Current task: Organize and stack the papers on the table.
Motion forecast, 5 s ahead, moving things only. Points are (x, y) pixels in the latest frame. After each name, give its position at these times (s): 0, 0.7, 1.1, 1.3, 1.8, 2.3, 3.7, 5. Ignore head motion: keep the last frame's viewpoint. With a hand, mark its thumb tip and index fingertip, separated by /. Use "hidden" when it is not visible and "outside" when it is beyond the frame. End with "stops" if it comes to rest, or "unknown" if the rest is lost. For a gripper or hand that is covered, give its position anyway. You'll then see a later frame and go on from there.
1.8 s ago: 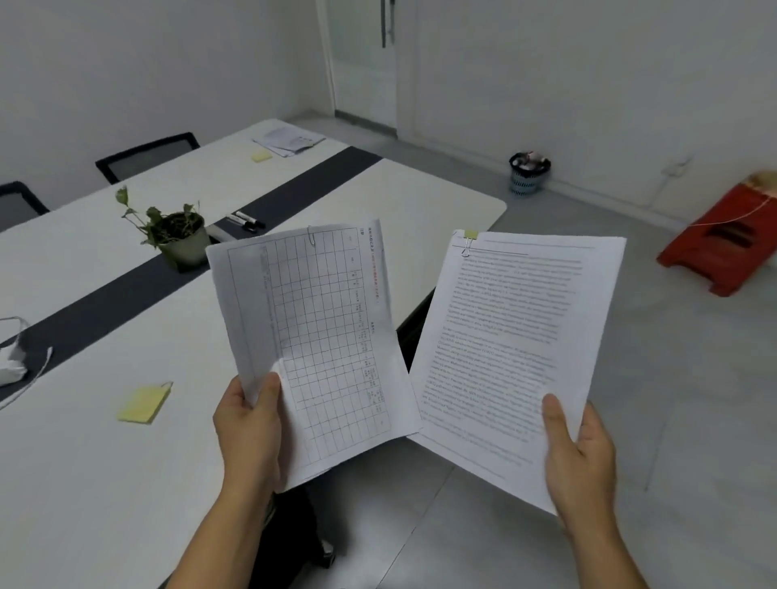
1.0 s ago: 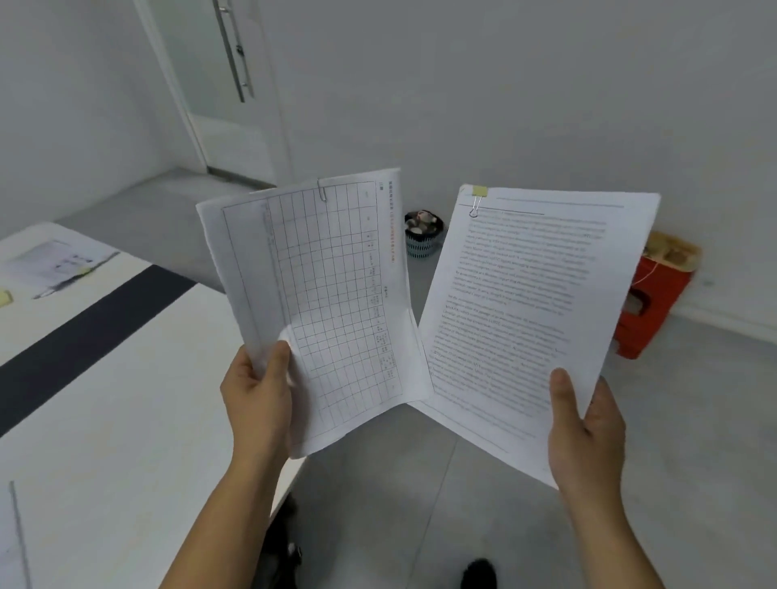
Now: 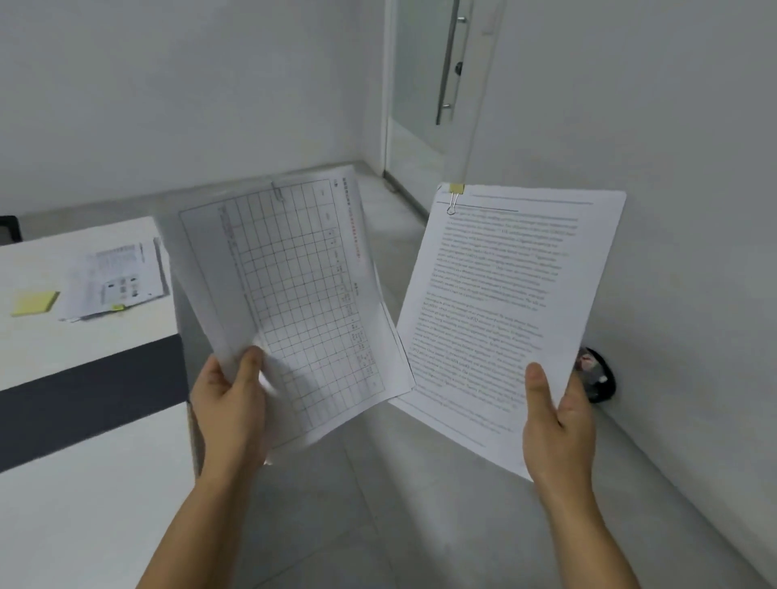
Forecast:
paper-clipped grid form sheets: (291, 306) (194, 166) (130, 166) (82, 149) (82, 212) (121, 254) hidden hidden
text document with yellow binder clip: (500, 318) (288, 115) (192, 107) (150, 87) (62, 131) (44, 169) (105, 234) (92, 216)
left hand: (250, 348)/(254, 341) (182, 185)/(187, 187) (122, 183)/(125, 179) (80, 164)/(79, 163) (105, 210)/(101, 218) (154, 246)/(147, 244) (142, 249)/(141, 252) (108, 239)/(107, 256)
right hand: (534, 366)/(532, 351) (315, 154)/(310, 153) (224, 136)/(220, 136) (182, 116)/(178, 115) (81, 145)/(78, 150) (55, 174)/(55, 180) (63, 245)/(62, 257) (73, 216)/(56, 232)

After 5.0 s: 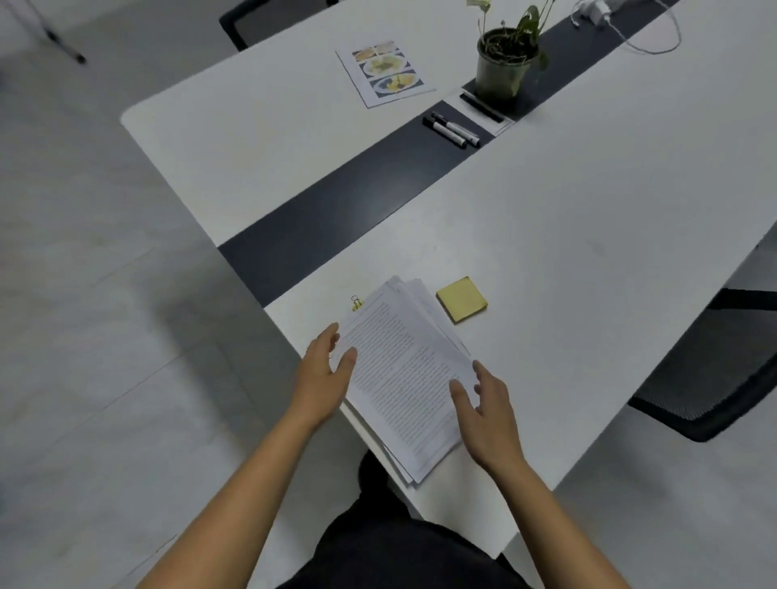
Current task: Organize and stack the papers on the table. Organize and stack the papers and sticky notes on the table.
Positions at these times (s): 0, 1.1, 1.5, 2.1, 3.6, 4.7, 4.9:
text document with yellow binder clip: (403, 379) (393, 358) stops
left hand: (351, 349)/(336, 323) outside outside outside outside outside (469, 4)/(485, 6)
right hand: (455, 380)/(477, 359) (44, 365)/(60, 318) (9, 187)/(22, 160) outside outside outside/(379, 19) (379, 39)/(363, 54)

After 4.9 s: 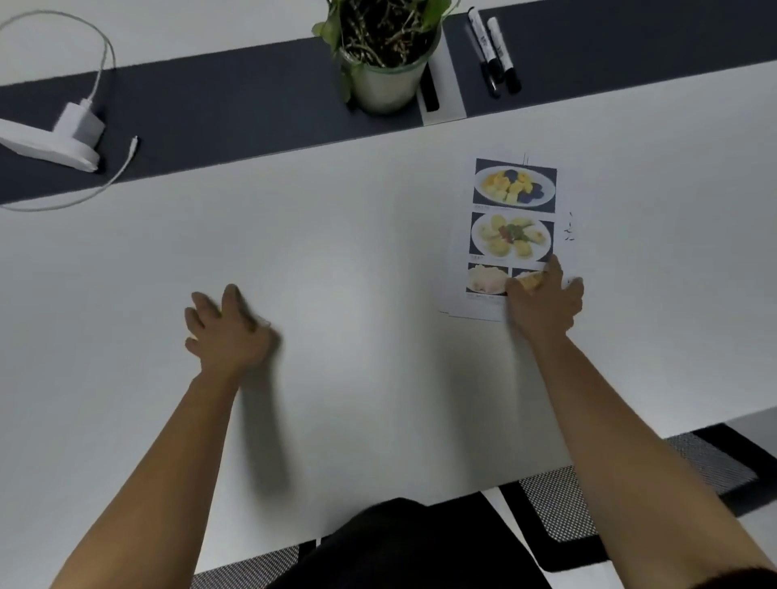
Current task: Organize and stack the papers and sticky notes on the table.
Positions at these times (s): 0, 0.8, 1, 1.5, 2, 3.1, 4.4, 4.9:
sheets printed with food photos: (510, 238) (445, 299) (438, 306) (410, 314) (410, 321) (657, 404) outside outside
yellow sticky note pad with loose backing: (230, 336) (301, 344) (303, 345) (325, 352) (322, 357) (459, 383) outside outside
left hand: (263, 328)/(238, 304) (317, 340)/(273, 327) (317, 341)/(275, 333) (337, 351)/(300, 344) (336, 359)/(297, 331) (461, 383)/(459, 376) outside outside
right hand: (508, 280)/(550, 262) (455, 348)/(522, 313) (451, 355)/(511, 313) (464, 352)/(474, 334) (451, 371)/(452, 356) (722, 544)/(730, 518) outside outside

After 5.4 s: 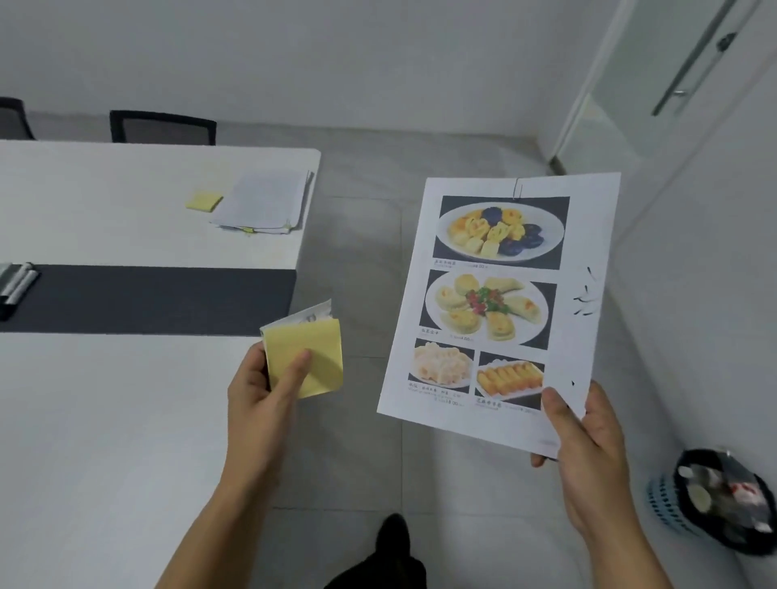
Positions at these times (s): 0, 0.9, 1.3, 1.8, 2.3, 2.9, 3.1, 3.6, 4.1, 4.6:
sheets printed with food photos: (495, 308) (373, 66) (280, 63) (235, 98) (255, 123) (248, 133) (251, 137) (265, 151) (264, 189) (269, 199)
yellow sticky note pad with loose backing: (303, 356) (328, 92) (254, 100) (216, 131) (252, 140) (243, 145) (242, 155) (259, 178) (283, 207) (270, 210)
left hand: (305, 352)/(303, 341) (325, 96)/(319, 96) (251, 105)/(244, 101) (216, 126)/(206, 133) (239, 128)/(233, 144) (240, 135)/(229, 145) (235, 144)/(226, 157) (247, 164)/(247, 182) (282, 207)/(282, 207) (268, 209)/(268, 213)
right hand: (550, 396)/(547, 377) (415, 84)/(409, 78) (320, 66)/(315, 63) (258, 84)/(250, 85) (251, 105)/(246, 116) (229, 112)/(204, 120) (220, 108)/(216, 129) (242, 135)/(240, 149) (228, 176)/(222, 188) (233, 185)/(217, 190)

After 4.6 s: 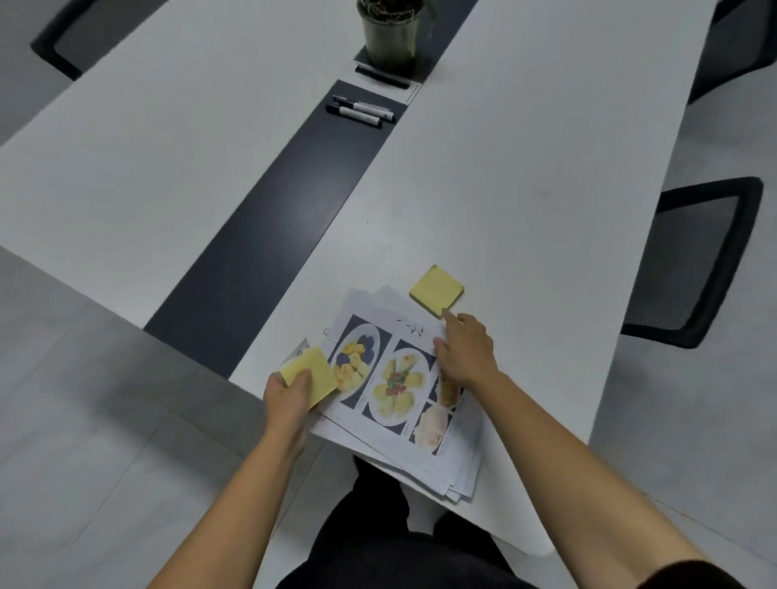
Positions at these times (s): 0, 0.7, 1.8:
yellow sticky note pad with loose backing: (308, 375) (445, 301) (437, 290)
left hand: (309, 372)/(303, 370) (355, 373)/(350, 347) (339, 412)/(337, 418)
right hand: (439, 338)/(448, 311) (460, 300)/(458, 297) (443, 358)/(451, 327)

